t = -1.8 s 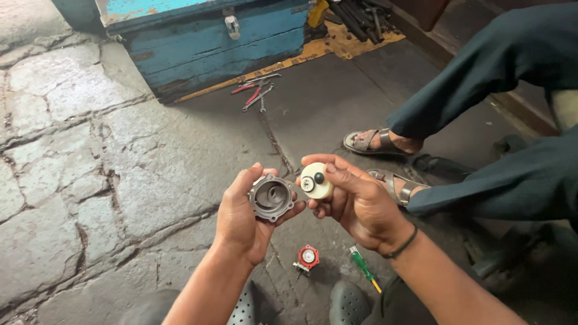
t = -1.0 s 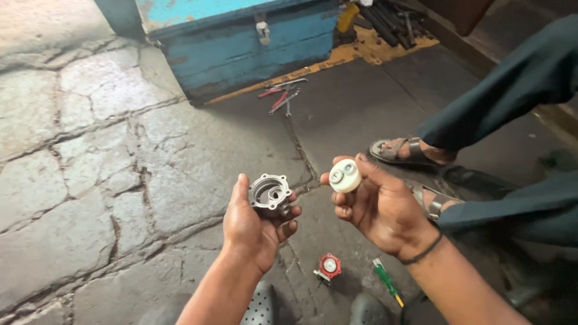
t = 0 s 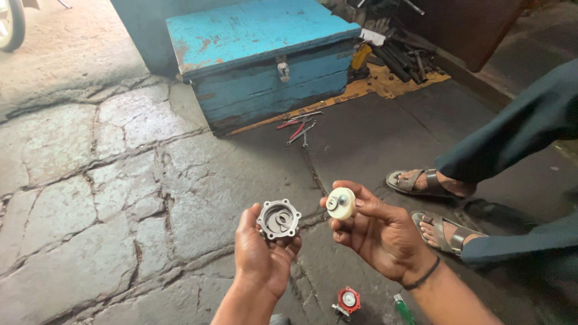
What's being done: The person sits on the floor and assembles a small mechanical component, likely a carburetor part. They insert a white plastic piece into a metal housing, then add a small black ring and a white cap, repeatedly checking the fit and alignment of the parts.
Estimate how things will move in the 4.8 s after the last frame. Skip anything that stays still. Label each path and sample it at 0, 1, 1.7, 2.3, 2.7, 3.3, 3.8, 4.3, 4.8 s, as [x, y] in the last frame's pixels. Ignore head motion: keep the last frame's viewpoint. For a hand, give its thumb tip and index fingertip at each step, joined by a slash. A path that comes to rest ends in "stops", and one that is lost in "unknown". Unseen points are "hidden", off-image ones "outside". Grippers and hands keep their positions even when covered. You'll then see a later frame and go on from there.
round grey metal housing: [278, 220] [312, 217] [329, 220] [325, 221] [303, 223] [298, 226] [300, 226] [307, 226] [328, 219]
white plastic valve disc: [340, 203] [390, 198] [352, 219] [368, 209] [401, 237] [408, 218] [400, 213] [415, 191] [411, 191]
small black rubber O-ring: [332, 204] [382, 195] [345, 214] hidden hidden [400, 217] [395, 211] [407, 191] [404, 189]
left hand: [255, 208]/[277, 208] [289, 203]/[305, 204] [314, 209]/[312, 201] [311, 211]/[309, 201] [281, 200]/[296, 203] [283, 203]/[300, 208] [287, 204]/[301, 210] [292, 208]/[304, 208] [318, 209]/[311, 192]
right hand: [360, 200]/[337, 184] [415, 196]/[385, 183] [356, 235]/[354, 204] [375, 219]/[369, 193] [390, 210]/[389, 223] [407, 193]/[400, 204] [407, 225]/[391, 195] [424, 192]/[414, 177] [424, 189]/[416, 185]

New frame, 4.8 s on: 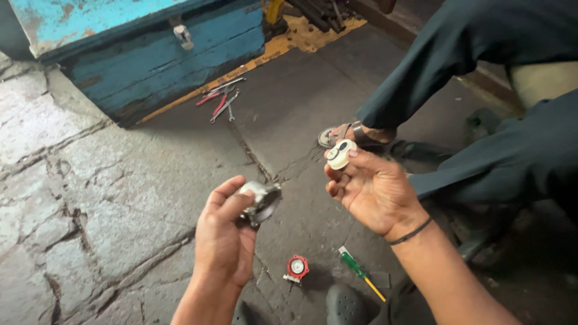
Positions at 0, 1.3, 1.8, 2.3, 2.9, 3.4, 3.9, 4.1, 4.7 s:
white plastic valve disc: [340, 154] [290, 193] [283, 192] [277, 198] [270, 202] [269, 203] [270, 204] [268, 204] [266, 201]
small black rubber O-ring: [333, 153] [283, 192] [275, 191] hidden hidden hidden hidden hidden hidden
left hand: [246, 195]/[237, 176] [233, 190]/[245, 182] [246, 191]/[249, 179] [248, 195]/[248, 178] [249, 197]/[248, 178] [248, 196]/[248, 178] [249, 196]/[251, 180] [250, 196]/[252, 181] [241, 193]/[250, 180]
right hand: [352, 151]/[345, 147] [300, 210]/[290, 172] [292, 215]/[284, 174] [288, 222]/[279, 181] [276, 223]/[271, 187] [274, 223]/[267, 186] [275, 222]/[267, 186] [275, 224]/[267, 187] [278, 218]/[276, 182]

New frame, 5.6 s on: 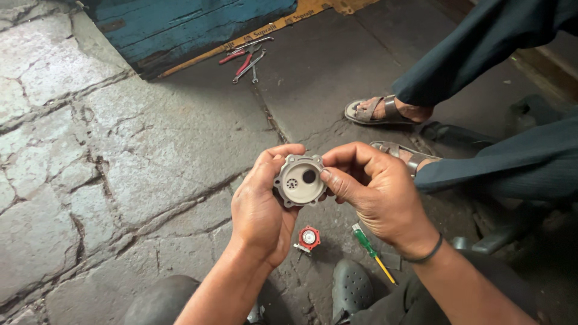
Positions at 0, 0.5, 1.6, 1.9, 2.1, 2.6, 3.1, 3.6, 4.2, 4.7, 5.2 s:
round grey metal housing: [300, 181] [306, 181] [298, 174] [296, 175] [299, 175] [281, 189] [284, 196] [287, 195] [270, 188] [293, 201] [293, 190]
white plastic valve disc: [302, 181] [308, 182] [305, 177] [306, 177] [319, 175] [325, 169] [324, 171] [322, 170] [333, 162] [316, 157] [317, 156]
small black rubber O-ring: hidden hidden hidden hidden [310, 171] [317, 164] [314, 170] [312, 172] [308, 174] [310, 171] [294, 184]
left hand: [275, 158]/[297, 148] [277, 159]/[299, 153] [276, 156]/[291, 150] [279, 158]/[291, 150] [277, 156]/[289, 149] [266, 154]/[271, 161] [311, 185]/[297, 163] [313, 181]/[299, 167] [307, 179]/[297, 180] [305, 174]/[301, 176] [277, 161]/[286, 160]
right hand: [327, 175]/[324, 163] [323, 174]/[322, 167] [300, 205]/[318, 157] [303, 204]/[312, 157] [323, 191]/[326, 155] [352, 164]/[346, 153] [343, 178]/[339, 163] [345, 176]/[340, 163] [354, 167]/[342, 162] [322, 180]/[322, 174] [301, 195]/[309, 184]

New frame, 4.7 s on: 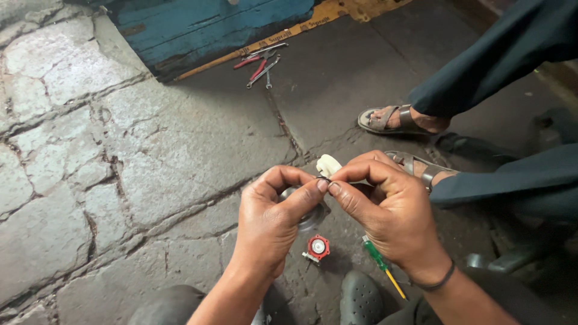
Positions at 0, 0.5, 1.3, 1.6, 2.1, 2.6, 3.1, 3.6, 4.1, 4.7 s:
round grey metal housing: [305, 209] [305, 198] [302, 189] [305, 197] [306, 200] [306, 196] [306, 194] [300, 195] [299, 198] [297, 201]
white plastic valve disc: [330, 166] [331, 166] [332, 161] [339, 157] [348, 148] [338, 147] [340, 148] [358, 146] stops
small black rubber O-ring: [323, 181] [307, 193] [308, 188] [308, 190] [308, 194] [308, 191] [309, 189] [304, 189] [301, 189] [299, 187]
left hand: [317, 183]/[313, 184] [290, 169]/[299, 168] [306, 195]/[301, 170] [304, 199]/[302, 170] [305, 198]/[306, 174] [305, 188]/[306, 176] [308, 203]/[307, 174] [312, 197]/[305, 172] [311, 191]/[302, 176] [302, 183]/[301, 177]
right hand: [335, 190]/[335, 183] [314, 205]/[322, 194] [315, 205]/[317, 191] [321, 201]/[327, 183] [324, 196]/[333, 167] [319, 201]/[324, 166] [319, 197]/[327, 165] [359, 172]/[350, 154] stops

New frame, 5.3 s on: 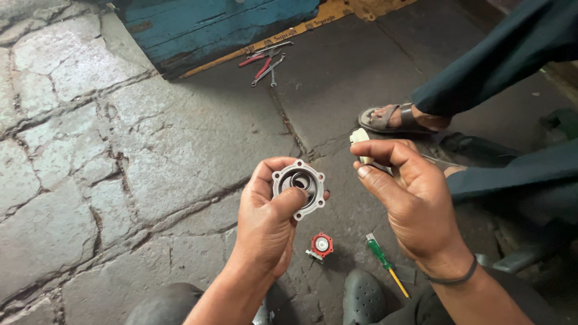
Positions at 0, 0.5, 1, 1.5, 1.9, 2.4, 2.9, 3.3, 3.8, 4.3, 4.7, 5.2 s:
round grey metal housing: [298, 189] [292, 189] [295, 190] [275, 162] [268, 147] [256, 151] [267, 150] [279, 152] [274, 151] stops
white plastic valve disc: [360, 144] [360, 146] [362, 144] [368, 128] [348, 96] [326, 122] [318, 142] [300, 144] [289, 143] [285, 145] stops
small black rubber O-ring: [301, 181] [295, 181] [298, 182] [279, 155] [269, 151] [257, 145] [266, 144] hidden hidden hidden hidden hidden
left hand: [304, 192]/[298, 165] [301, 189]/[293, 166] [294, 187]/[291, 166] [278, 158]/[273, 140] [269, 144]/[265, 130] [253, 144]/[250, 132] [238, 135]/[257, 129] [260, 145]/[274, 131] [264, 148]/[270, 129] [266, 149]/[269, 132] [264, 150]/[269, 132] [258, 150]/[268, 132]
right hand: [364, 172]/[355, 154] [363, 172]/[354, 154] [364, 172]/[355, 154] [378, 137]/[383, 108] [374, 95]/[361, 78] [355, 128]/[336, 99] [340, 148]/[331, 116] [313, 160]/[318, 128] [297, 159]/[304, 126] [293, 161]/[300, 130] [291, 161]/[295, 133] [289, 164]/[294, 133]

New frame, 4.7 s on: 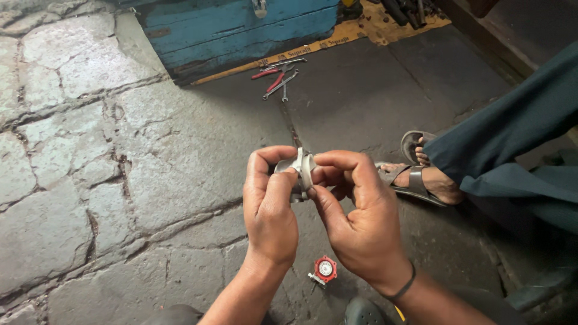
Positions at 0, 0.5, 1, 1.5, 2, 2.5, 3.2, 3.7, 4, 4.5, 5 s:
round grey metal housing: [292, 175] [293, 176] [302, 181] [296, 183] [293, 177] [297, 176] [292, 174] [289, 176] [288, 177] [285, 182] [286, 185]
white plastic valve disc: [307, 172] [309, 173] [322, 181] [316, 186] [310, 172] [311, 164] [303, 166] [300, 169] [299, 169] [295, 177] [295, 182]
left hand: [286, 173]/[292, 154] [279, 172]/[289, 153] [283, 174]/[297, 157] [280, 172]/[293, 157] [274, 167]/[284, 155] [275, 162]/[284, 153] [276, 166]/[283, 152] [274, 167]/[280, 154] [273, 169]/[279, 157] [271, 175]/[276, 161] [278, 173]/[280, 167]
right hand: [314, 187]/[322, 159] [313, 192]/[322, 159] [330, 169]/[331, 163] [332, 182]/[322, 170] [321, 185]/[316, 169] [324, 175]/[318, 165] [313, 180]/[311, 167] [310, 185]/[306, 170] [308, 190]/[303, 174] [302, 200]/[299, 175] [296, 203]/[302, 168]

